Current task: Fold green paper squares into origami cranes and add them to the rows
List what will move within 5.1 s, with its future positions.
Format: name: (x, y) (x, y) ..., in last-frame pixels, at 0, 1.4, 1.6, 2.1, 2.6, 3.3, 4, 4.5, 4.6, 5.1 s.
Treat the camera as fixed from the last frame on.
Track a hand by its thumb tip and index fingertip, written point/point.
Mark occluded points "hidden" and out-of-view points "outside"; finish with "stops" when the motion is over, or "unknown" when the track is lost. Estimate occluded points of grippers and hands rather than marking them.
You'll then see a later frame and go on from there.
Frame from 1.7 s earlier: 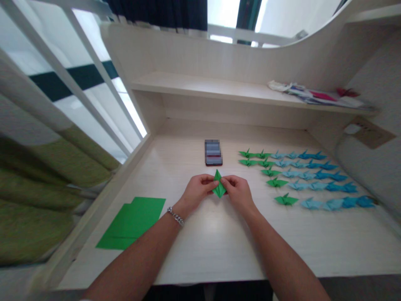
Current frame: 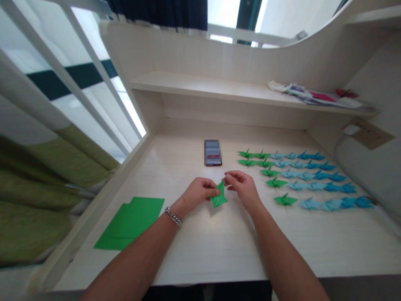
partly folded green paper crane: (219, 196) (218, 191) (218, 192) (219, 194) (219, 194) (218, 196) (217, 187) stops
left hand: (222, 193)/(219, 194) (221, 184)/(219, 188) (221, 186)/(220, 189) (223, 188)/(220, 190) (223, 189)/(221, 191) (224, 192)/(223, 192) (220, 183)/(220, 183) (221, 183)/(220, 181) (221, 184)/(219, 179) (220, 185)/(216, 182)
right hand: (226, 179)/(225, 175) (223, 181)/(220, 183) (222, 182)/(219, 183) (222, 182)/(220, 183) (221, 186)/(220, 184) (223, 181)/(222, 183) (218, 184)/(219, 185) (219, 184)/(220, 182) stops

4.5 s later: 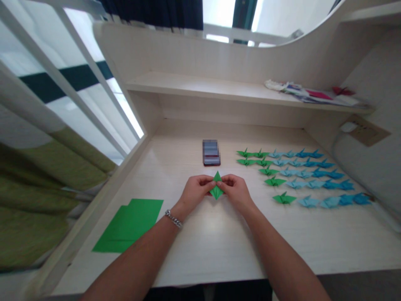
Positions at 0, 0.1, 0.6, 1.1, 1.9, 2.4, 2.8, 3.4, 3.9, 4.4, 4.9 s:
partly folded green paper crane: (217, 187) (217, 187) (217, 188) (216, 189) (218, 181) (217, 187) (217, 188) (217, 183) (219, 183) (217, 181) (217, 177)
left hand: (219, 183)/(219, 181) (219, 184)/(218, 180) (218, 185)/(215, 182) (218, 185)/(214, 184) (224, 192)/(219, 177) (217, 183)/(215, 180) (215, 184)/(215, 183) (221, 191)/(217, 182) (215, 182)/(213, 176) (210, 177)/(212, 169) (216, 180)/(214, 174)
right hand: (217, 184)/(218, 182) (218, 183)/(219, 182) (219, 183)/(216, 182) (218, 183)/(215, 184) (222, 179)/(220, 177) (222, 184)/(220, 180) (222, 183)/(221, 182) (219, 185)/(222, 174) (222, 182)/(222, 179) (222, 181)/(221, 181) (219, 182)/(218, 177)

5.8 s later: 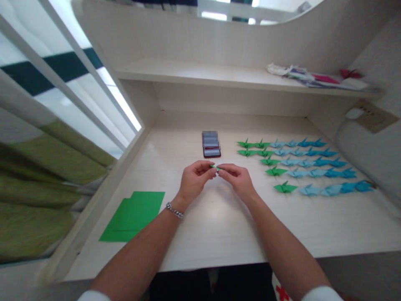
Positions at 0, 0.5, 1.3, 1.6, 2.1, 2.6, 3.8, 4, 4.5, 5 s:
partly folded green paper crane: (216, 168) (216, 168) (215, 165) (216, 165) (215, 174) (213, 176) (210, 173) (211, 175) (212, 175) (214, 178)
right hand: (220, 173)/(217, 168) (220, 172)/(216, 167) (220, 172)/(216, 168) (223, 170)/(217, 169) (224, 167)/(220, 165) (221, 170)/(219, 172) (212, 177)/(212, 170) (215, 174)/(212, 169) (218, 172)/(215, 168) (217, 176)/(215, 170)

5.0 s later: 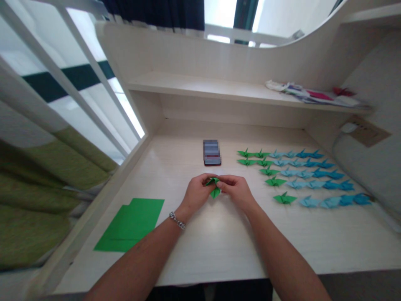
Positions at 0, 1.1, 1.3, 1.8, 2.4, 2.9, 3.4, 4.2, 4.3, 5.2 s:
left hand: (217, 184)/(219, 178) (221, 187)/(222, 177) (221, 186)/(221, 175) (220, 184)/(219, 175) (218, 181)/(217, 176) (218, 183)/(216, 177) (219, 186)/(217, 177) (219, 184)/(220, 178) (220, 185)/(220, 181) (220, 194)/(221, 195)

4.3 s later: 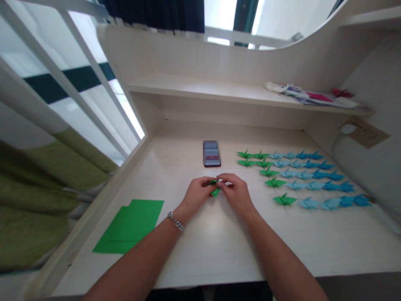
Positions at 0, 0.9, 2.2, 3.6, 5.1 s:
left hand: (220, 186)/(220, 183) (220, 195)/(221, 196) (219, 186)/(219, 178) (218, 186)/(216, 178) (219, 187)/(222, 177)

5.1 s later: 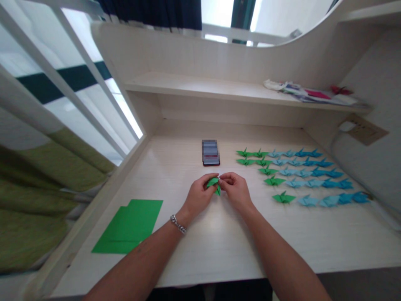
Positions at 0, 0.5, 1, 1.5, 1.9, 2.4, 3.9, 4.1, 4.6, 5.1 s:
partly folded green paper crane: (214, 184) (214, 184) (211, 180) (212, 182) (215, 183) (212, 183) (206, 182) stops
left hand: (218, 186)/(220, 176) (216, 187)/(220, 175) (216, 181)/(215, 172) (215, 182)/(216, 172) (214, 184)/(219, 174) (211, 185)/(214, 175) (212, 179)/(206, 176) (212, 179)/(206, 176) (212, 177)/(206, 176) (211, 178)/(208, 174)
right hand: (219, 181)/(219, 179) (220, 181)/(219, 178) (218, 180)/(220, 177) (216, 183)/(219, 180) (220, 182)/(219, 178) (217, 182)/(219, 180) (210, 186)/(210, 185) (210, 186)/(210, 186) (209, 191)/(210, 187) (210, 186)/(214, 183)

